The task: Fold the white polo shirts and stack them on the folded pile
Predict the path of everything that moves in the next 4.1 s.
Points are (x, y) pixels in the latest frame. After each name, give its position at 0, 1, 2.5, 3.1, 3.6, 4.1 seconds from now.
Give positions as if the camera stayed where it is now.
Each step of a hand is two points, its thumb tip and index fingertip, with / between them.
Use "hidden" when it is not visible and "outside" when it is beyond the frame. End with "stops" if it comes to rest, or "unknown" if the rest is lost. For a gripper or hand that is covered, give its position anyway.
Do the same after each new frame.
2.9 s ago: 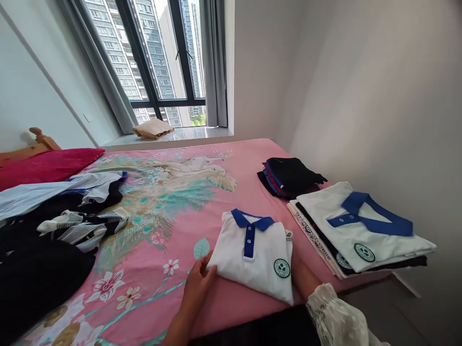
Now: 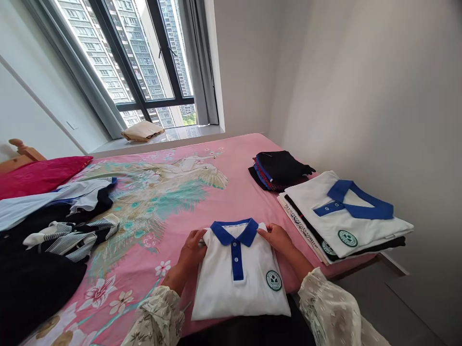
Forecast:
white polo shirt with blue collar: (239, 271) (233, 264) (231, 266) (233, 264) (182, 289) (174, 307)
left hand: (206, 245)/(208, 233) (204, 241)/(201, 232) (195, 235)/(195, 229) (227, 228)/(214, 223) (99, 301)/(103, 273) (74, 332)/(68, 334)
right hand: (259, 230)/(263, 233) (263, 233)/(269, 224) (263, 247)/(260, 244) (224, 271)/(222, 261) unknown

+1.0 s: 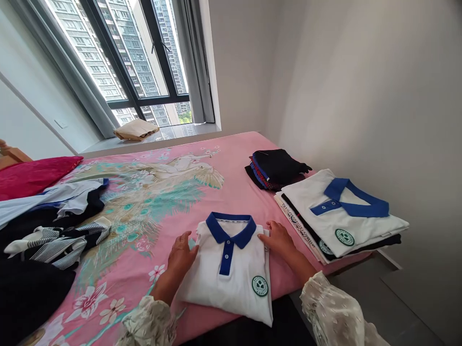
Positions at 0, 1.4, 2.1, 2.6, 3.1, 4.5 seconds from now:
white polo shirt with blue collar: (230, 266) (227, 268) (229, 267) (175, 296) (167, 315) (208, 273)
left hand: (199, 244)/(196, 234) (190, 238)/(189, 231) (222, 230)/(209, 225) (82, 315)/(89, 283) outside (247, 205)/(243, 200)
right hand: (260, 233)/(265, 224) (259, 249)/(256, 245) (220, 276)/(217, 265) unknown

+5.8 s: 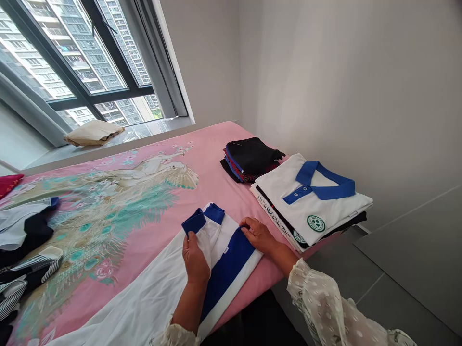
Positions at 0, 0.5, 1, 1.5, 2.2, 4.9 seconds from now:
white polo shirt with blue collar: (166, 293) (166, 292) (163, 294) (169, 275) (161, 280) (166, 288)
left hand: (191, 232)/(194, 225) (193, 238)/(195, 232) (221, 237)/(218, 225) (223, 221)/(217, 211) (194, 215)/(198, 216) unknown
right hand: (243, 228)/(240, 227) (238, 226)/(240, 226) (240, 217)/(241, 226) (236, 226)/(236, 225) (220, 225)/(224, 223) (217, 218)/(218, 221)

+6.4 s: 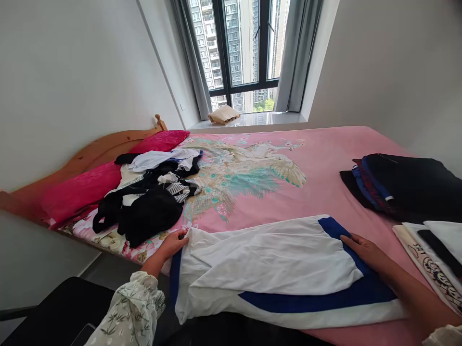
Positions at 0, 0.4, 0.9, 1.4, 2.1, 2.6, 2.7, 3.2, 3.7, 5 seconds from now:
white polo shirt with blue collar: (274, 269) (275, 270) (276, 277) (273, 274) (263, 263) (255, 255) (254, 254) (256, 250) (253, 251) (245, 256)
left hand: (192, 239)/(191, 237) (192, 232)/(193, 233) (173, 260)/(170, 267) (177, 289)/(174, 287) (244, 247)/(240, 236) (321, 250)/(317, 235) (336, 259)/(323, 234) (346, 270)/(327, 230) (303, 239)/(300, 220) (339, 268)/(340, 246)
right hand: (340, 236)/(335, 234) (341, 237)/(336, 236) (342, 239)/(341, 239) (341, 238)/(340, 238) (343, 233)/(340, 236) (351, 229)/(345, 236) (353, 231)/(346, 238) (351, 236)/(343, 233) (325, 251)/(323, 227) (354, 306)/(345, 281)

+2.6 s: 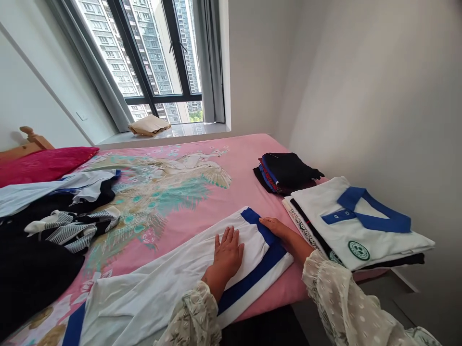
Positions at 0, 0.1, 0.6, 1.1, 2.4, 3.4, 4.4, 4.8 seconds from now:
white polo shirt with blue collar: (186, 281) (186, 279) (187, 274) (180, 279) (170, 290) (177, 294) (235, 280) (230, 283)
left hand: (241, 245)/(239, 232) (253, 247)/(244, 229) (261, 253)/(247, 225) (228, 242)/(224, 225) (253, 256)/(253, 236) (237, 249)/(228, 233) (250, 255)/(247, 233) (151, 278)/(156, 264)
right hand: (259, 219)/(257, 225) (259, 220)/(258, 226) (258, 224)/(256, 223) (243, 246)/(240, 225) (265, 282)/(258, 264) (243, 251)/(245, 250) unknown

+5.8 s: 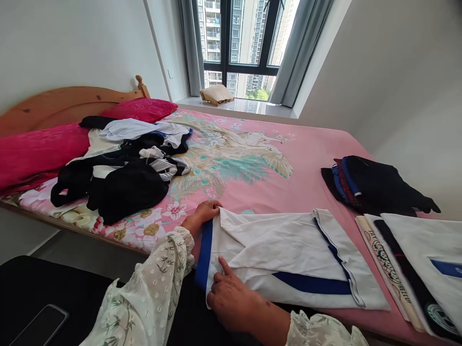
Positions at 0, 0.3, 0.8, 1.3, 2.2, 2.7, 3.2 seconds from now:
left hand: (218, 210)/(222, 208) (221, 213)/(225, 212) (219, 213)/(222, 214) (219, 211)/(223, 213) (222, 207)/(227, 219) unknown
right hand: (219, 309)/(219, 307) (221, 260)/(221, 259) (258, 214)/(256, 214) (250, 211)/(247, 212) (243, 232)/(242, 232) (252, 222)/(245, 217) (243, 229)/(239, 217)

